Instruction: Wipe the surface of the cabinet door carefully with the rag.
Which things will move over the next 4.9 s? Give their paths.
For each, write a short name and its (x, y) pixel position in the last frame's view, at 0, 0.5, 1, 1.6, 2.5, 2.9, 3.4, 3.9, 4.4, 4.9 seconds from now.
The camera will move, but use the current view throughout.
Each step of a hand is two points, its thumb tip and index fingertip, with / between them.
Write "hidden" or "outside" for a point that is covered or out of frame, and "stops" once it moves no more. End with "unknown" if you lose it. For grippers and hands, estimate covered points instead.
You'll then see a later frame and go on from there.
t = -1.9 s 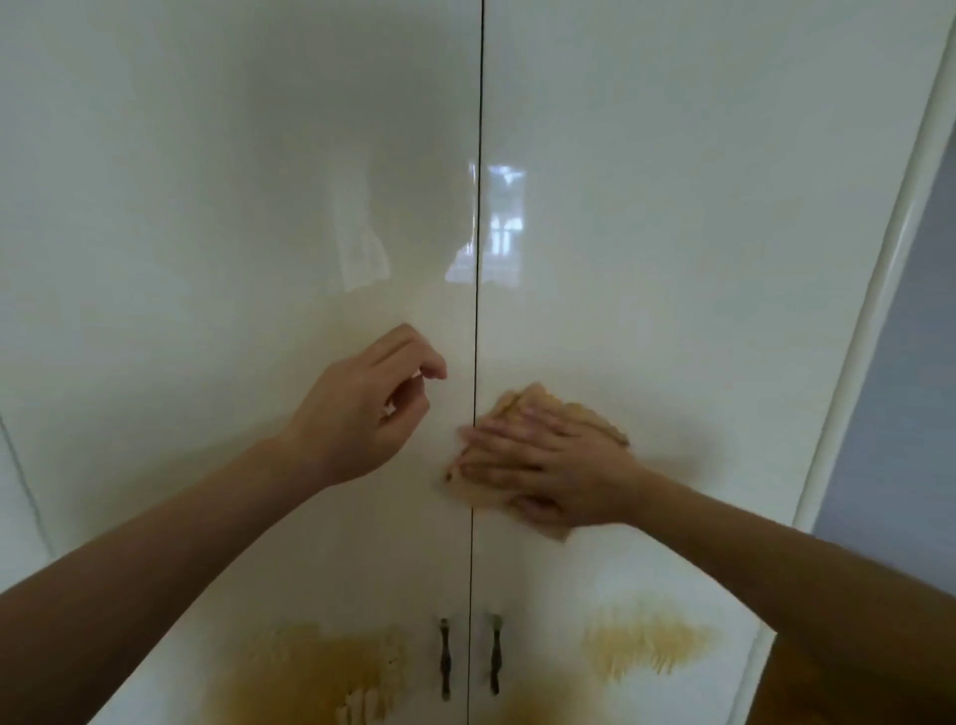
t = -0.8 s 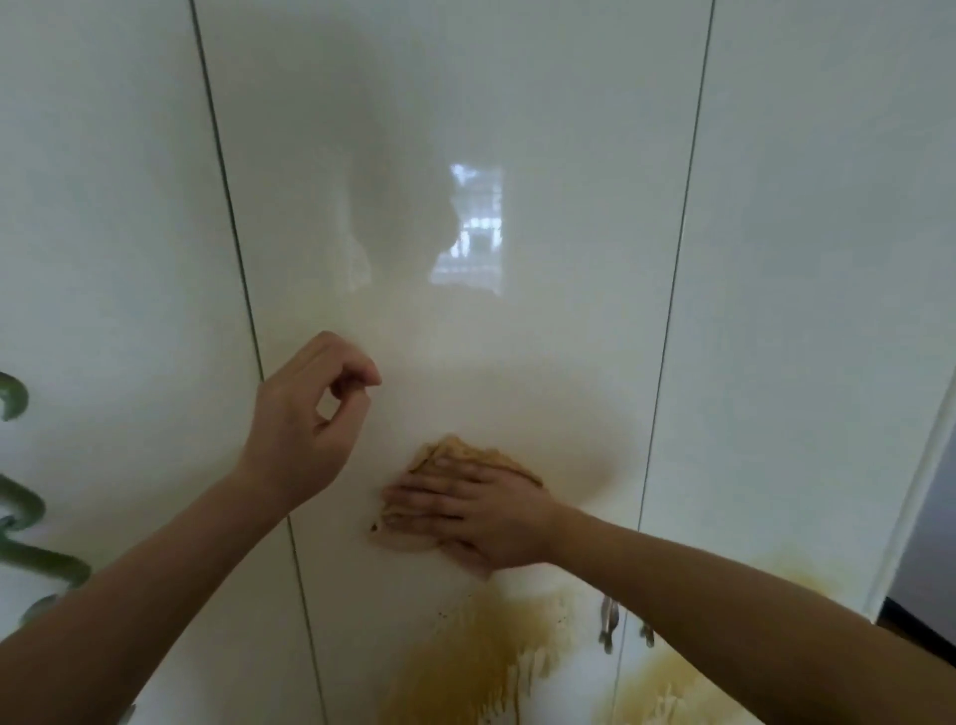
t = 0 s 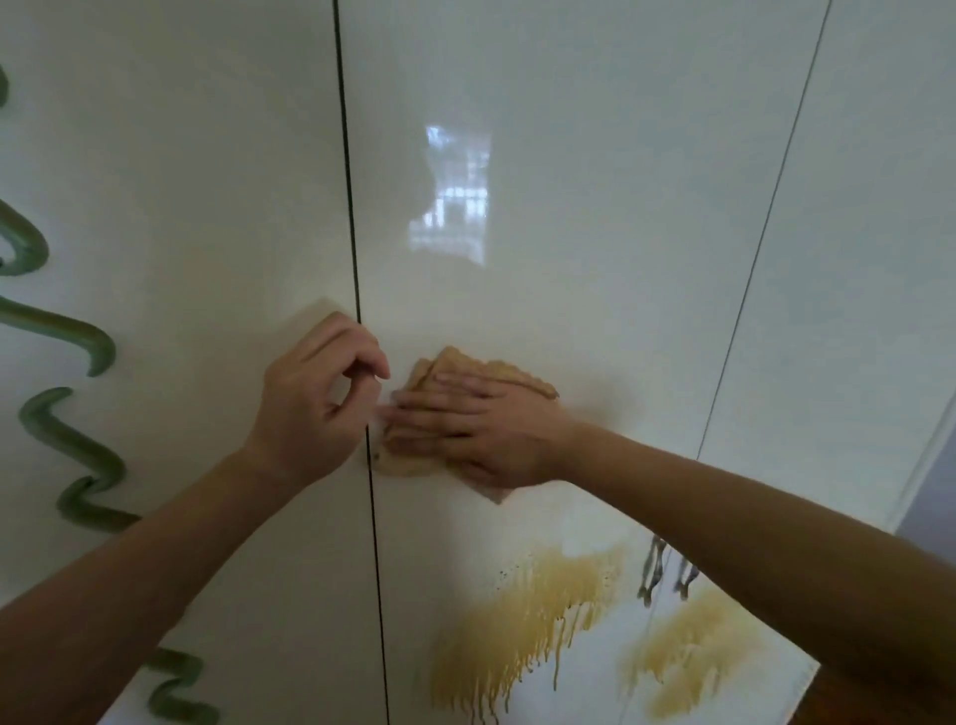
tan cleaning rag: (460, 420) (526, 481) (597, 506) (662, 501) (733, 427) (855, 351) (860, 456) (865, 489) (890, 503) (943, 329)
left hand: (358, 359)/(374, 374) (459, 453)/(463, 467) (514, 454)/(515, 469) (628, 440)/(628, 452) (725, 415)/(723, 427) (806, 404)/(801, 414) (848, 423)/(840, 433) (885, 447)/(882, 454) (915, 439)/(912, 449) (916, 383)/(918, 391)
right hand: (445, 442)/(394, 422) (515, 496)/(466, 486) (592, 521)/(546, 530) (661, 515)/(620, 514) (723, 443)/(693, 415) (844, 361)/(813, 333) (844, 464)/(819, 454) (852, 508)/(823, 501) (882, 523)/(855, 511) (930, 334)/(914, 303)

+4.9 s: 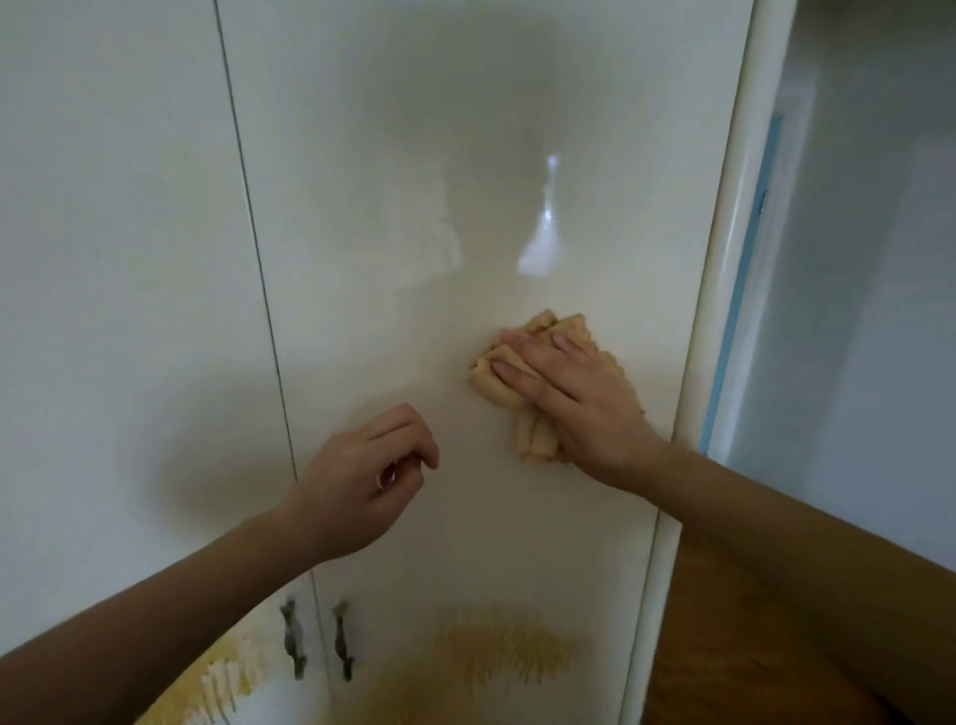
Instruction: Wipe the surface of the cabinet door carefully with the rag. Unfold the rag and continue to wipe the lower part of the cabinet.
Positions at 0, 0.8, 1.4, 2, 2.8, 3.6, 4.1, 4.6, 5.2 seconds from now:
tan cleaning rag: (553, 386) (218, 345) (235, 334) (145, 397) (198, 428) (155, 486) (218, 455) (326, 569) (440, 553)
left hand: (416, 455)/(429, 465) (145, 309)/(159, 325) (152, 299)/(170, 253) (95, 216)/(94, 229) outside/(29, 275) (64, 337)/(85, 339) (128, 327)/(143, 337) (243, 514)/(227, 531) (343, 503)/(331, 485)
right hand: (545, 391)/(503, 351) (249, 238)/(256, 303) (209, 195)/(241, 236) (15, 273)/(153, 263) (355, 340)/(371, 306) (263, 475)/(298, 459) (337, 452)/(351, 479) (490, 498)/(489, 504) (535, 506)/(542, 479)

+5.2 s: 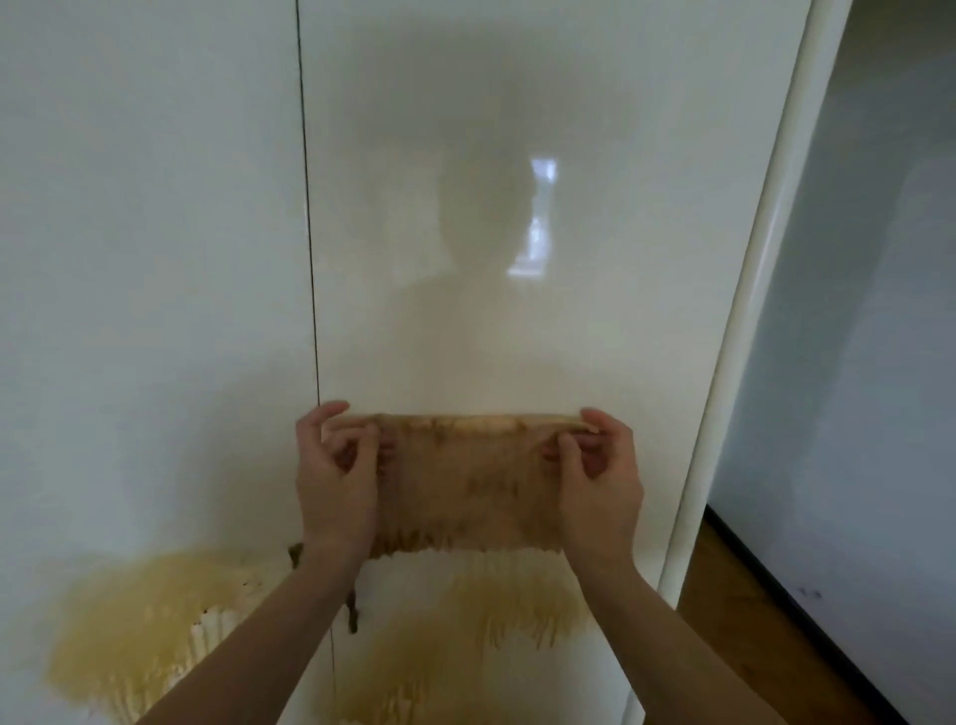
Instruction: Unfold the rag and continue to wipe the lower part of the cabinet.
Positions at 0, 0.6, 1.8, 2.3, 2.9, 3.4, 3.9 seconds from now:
tan cleaning rag: (471, 481) (488, 485) (469, 676) outside (535, 581) (471, 656) outside
left hand: (369, 427)/(357, 407) (471, 475)/(458, 419) (458, 671)/(445, 627) outside/(490, 702) (523, 584)/(519, 532) (462, 659)/(455, 612) outside/(407, 690)
right hand: (571, 438)/(579, 411) (508, 484)/(519, 428) (481, 675)/(491, 632) outside/(531, 707) (564, 583)/(575, 532) (483, 658)/(483, 616) outside/(437, 705)

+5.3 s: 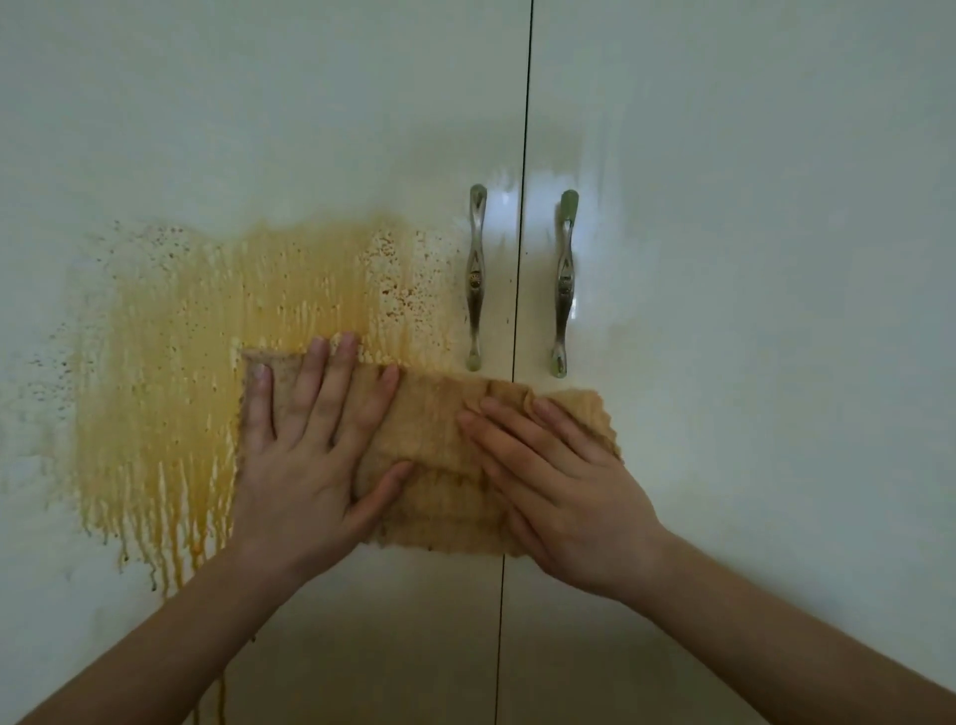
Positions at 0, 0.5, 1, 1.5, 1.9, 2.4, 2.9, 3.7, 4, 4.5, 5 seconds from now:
tan cleaning rag: (426, 460) (461, 444) (446, 477) (303, 536) (295, 329) (200, 250) (138, 472) outside outside (202, 347) (24, 503)
left hand: (405, 453)/(381, 360) (431, 436)/(406, 344) (403, 468)/(378, 380) (279, 529)/(272, 441) (292, 329)/(291, 239) (179, 250)/(149, 153) (123, 465)/(101, 381) outside/(225, 676) outside/(345, 668) (160, 339)/(135, 250) outside
right hand: (506, 478)/(474, 421) (541, 468)/(505, 389) (489, 495)/(471, 420) (355, 552)/(343, 473) (332, 334)/(344, 246) (236, 237)/(230, 147) (188, 481)/(158, 404) outside/(264, 694) outside/(374, 678) (227, 361)/(228, 263) (45, 517)/(20, 436)

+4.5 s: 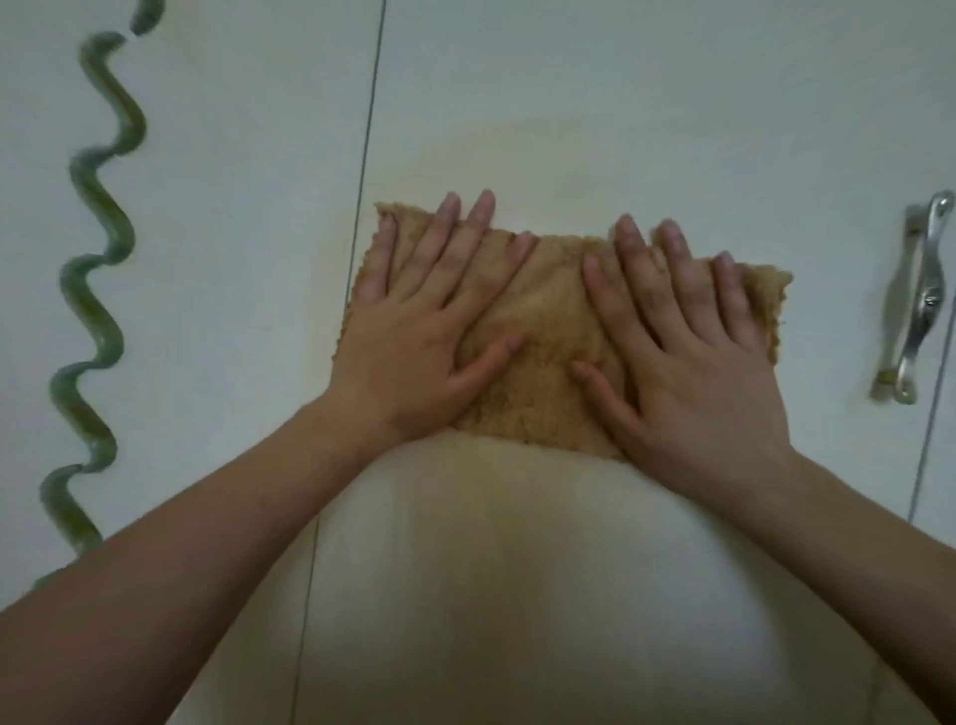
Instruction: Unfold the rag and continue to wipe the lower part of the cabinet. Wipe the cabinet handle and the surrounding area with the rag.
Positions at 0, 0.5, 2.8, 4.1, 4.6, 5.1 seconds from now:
tan cleaning rag: (556, 341) (337, 480) outside (585, 397) (417, 409) (311, 393)
left hand: (513, 327)/(511, 235) (300, 468)/(267, 383) outside (457, 227)/(497, 255) (276, 205)/(320, 246) (123, 277)/(152, 306)
right hand: (586, 358)/(606, 256) (363, 499)/(353, 410) outside (530, 430)/(499, 344) (361, 441)/(327, 372) (240, 426)/(217, 350)

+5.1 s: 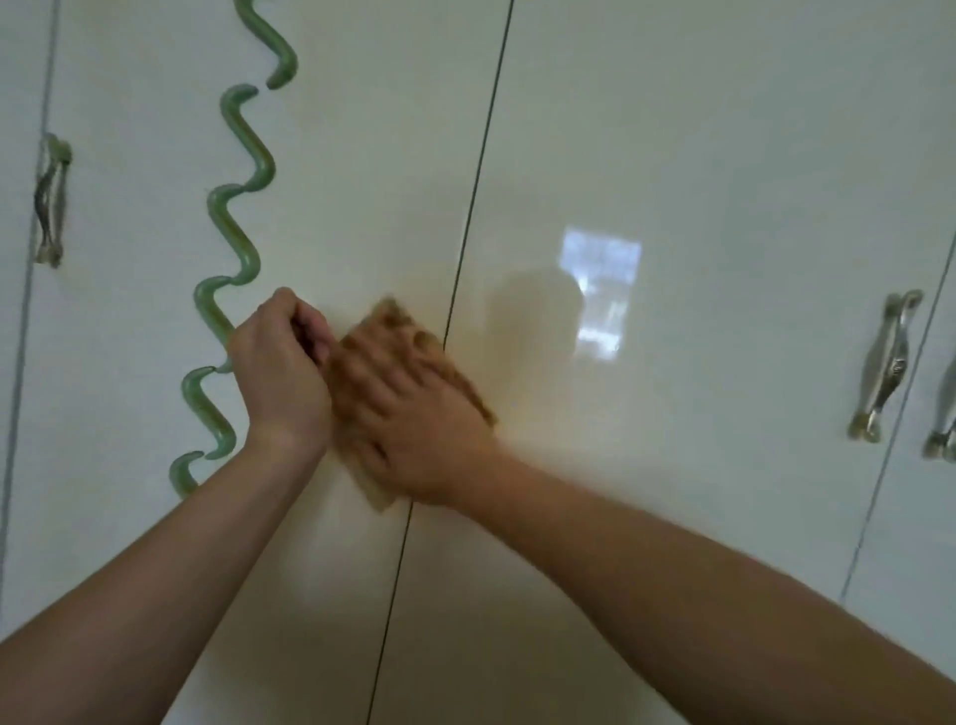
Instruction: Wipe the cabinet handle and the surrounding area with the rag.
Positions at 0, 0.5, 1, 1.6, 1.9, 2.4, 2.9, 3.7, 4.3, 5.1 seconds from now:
tan cleaning rag: (406, 404) (424, 406) (357, 453) (484, 511) (507, 677) (612, 652) outside (822, 606) (948, 437) outside
left hand: (296, 317)/(325, 343) (317, 360)/(348, 386) (389, 416)/(404, 461) (441, 452)/(447, 510) (444, 529)/(448, 590) (556, 559)/(562, 604) (645, 514)/(651, 512) (834, 484)/(821, 495) (878, 437)/(871, 452) (946, 466)/(923, 480)
right hand: (352, 429)/(331, 365) (377, 427)/(367, 357) (358, 448)/(397, 398) (427, 540)/(413, 481) (484, 721)/(436, 671) (580, 695)/(532, 633) outside/(668, 712) (801, 628)/(764, 568) (884, 459)/(898, 385) outside

